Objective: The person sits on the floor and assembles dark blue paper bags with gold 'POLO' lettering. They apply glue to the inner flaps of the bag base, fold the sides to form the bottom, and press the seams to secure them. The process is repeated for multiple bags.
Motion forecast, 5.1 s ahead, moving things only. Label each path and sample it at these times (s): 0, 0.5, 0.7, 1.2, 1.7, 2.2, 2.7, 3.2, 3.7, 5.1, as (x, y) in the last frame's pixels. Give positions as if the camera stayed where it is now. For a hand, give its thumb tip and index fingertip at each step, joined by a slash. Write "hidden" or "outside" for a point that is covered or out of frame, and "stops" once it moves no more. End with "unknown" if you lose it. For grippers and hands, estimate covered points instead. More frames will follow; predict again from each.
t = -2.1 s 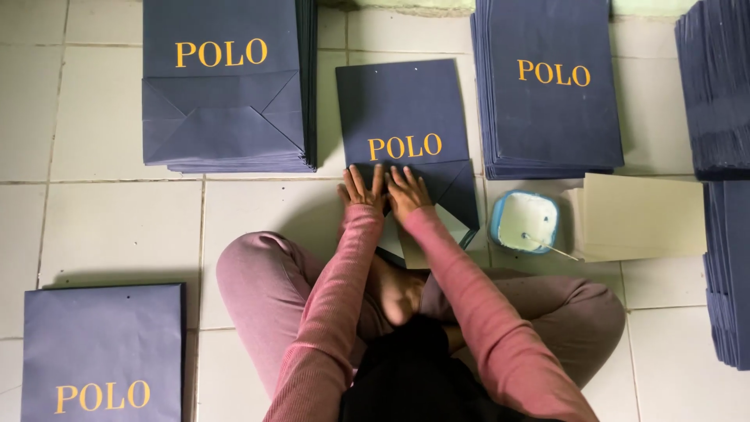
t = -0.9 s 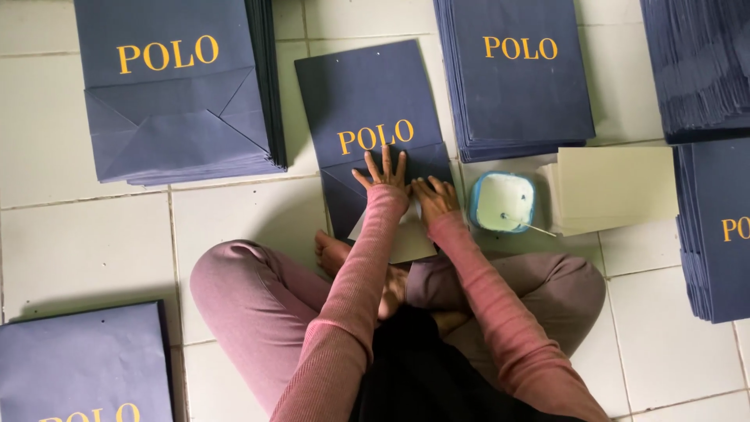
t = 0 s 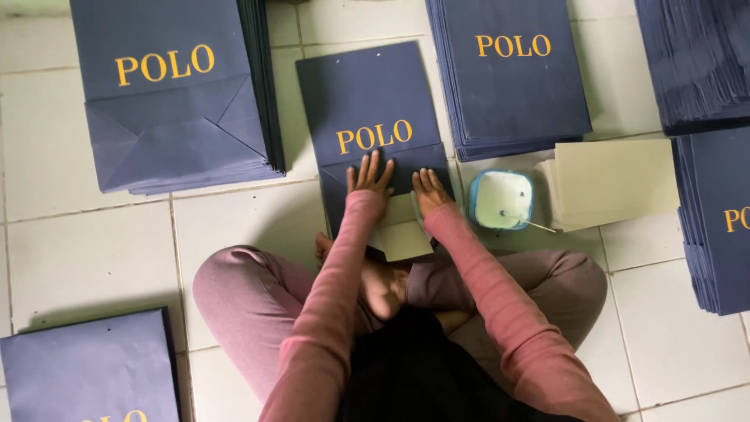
dark blue POLO paper bag with open base: (375, 145) (377, 141) (379, 140) (379, 143) (380, 145) (381, 144) (380, 145) (380, 146) (383, 143) (378, 124)
thin white glue applicator stick: (533, 224) (533, 224) (533, 224) (533, 224) (533, 224) (533, 224) (533, 224) (533, 224) (533, 224) (514, 229)
left hand: (391, 190)/(390, 163) (360, 189)/(358, 162) (359, 190)/(359, 163) (358, 186)/(352, 158) (354, 187)/(349, 159) (356, 190)/(345, 159) (358, 195)/(344, 159) (359, 199)/(343, 157) (361, 191)/(347, 155) (406, 225)/(388, 227)
right hand: (424, 200)/(415, 175) (417, 204)/(408, 177) (417, 204)/(408, 179) (417, 206)/(409, 187) (411, 201)/(377, 192) (395, 197)/(363, 188) (386, 193)/(354, 172) (389, 193)/(357, 182) (434, 201)/(408, 181) (523, 235)/(518, 230)

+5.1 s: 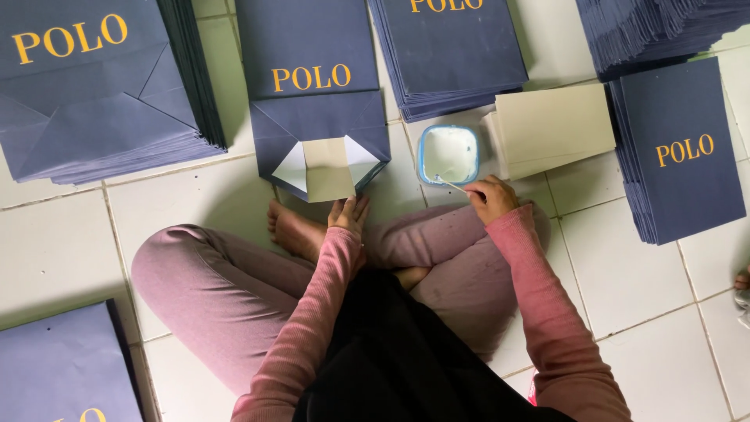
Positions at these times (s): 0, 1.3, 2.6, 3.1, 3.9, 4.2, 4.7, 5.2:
thin white glue applicator stick: (457, 188) (386, 186) (375, 194) (352, 193) (326, 195) (349, 192) (328, 197) (374, 194)
left hand: (354, 195)/(338, 199) (359, 205)/(353, 197) (358, 206)/(353, 197) (338, 201)/(330, 193) (318, 203)/(320, 202) (316, 201)/(318, 201) (318, 200)/(323, 199) (321, 199)/(324, 198)
right hand: (470, 194)/(465, 190) (405, 192)/(399, 188) (397, 196)/(391, 193) (381, 193)/(372, 190) (351, 189)/(343, 189) (380, 186)/(370, 188) (360, 190)/(350, 192) (401, 187)/(392, 189)

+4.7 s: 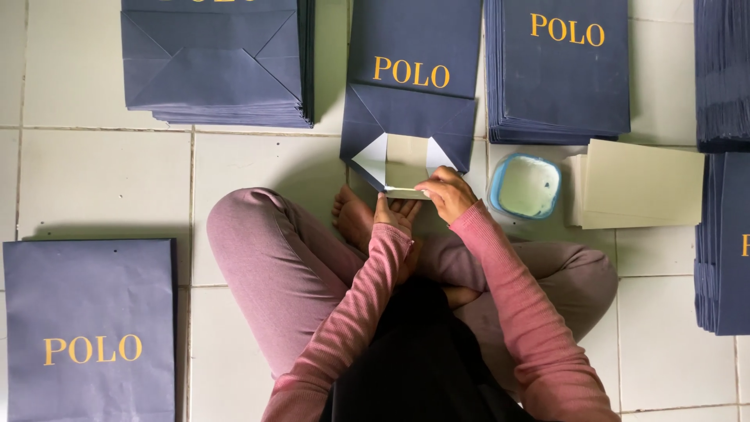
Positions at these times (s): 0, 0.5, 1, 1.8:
thin white glue applicator stick: (407, 189) (448, 197) (416, 191) (481, 186)
left hand: (380, 190)/(382, 190) (382, 190)/(382, 189) (382, 191)/(381, 190) (408, 201)/(387, 189)
right hand: (428, 190)/(418, 189) (467, 197)/(458, 197) (437, 190)/(426, 191) (504, 197)/(497, 191)

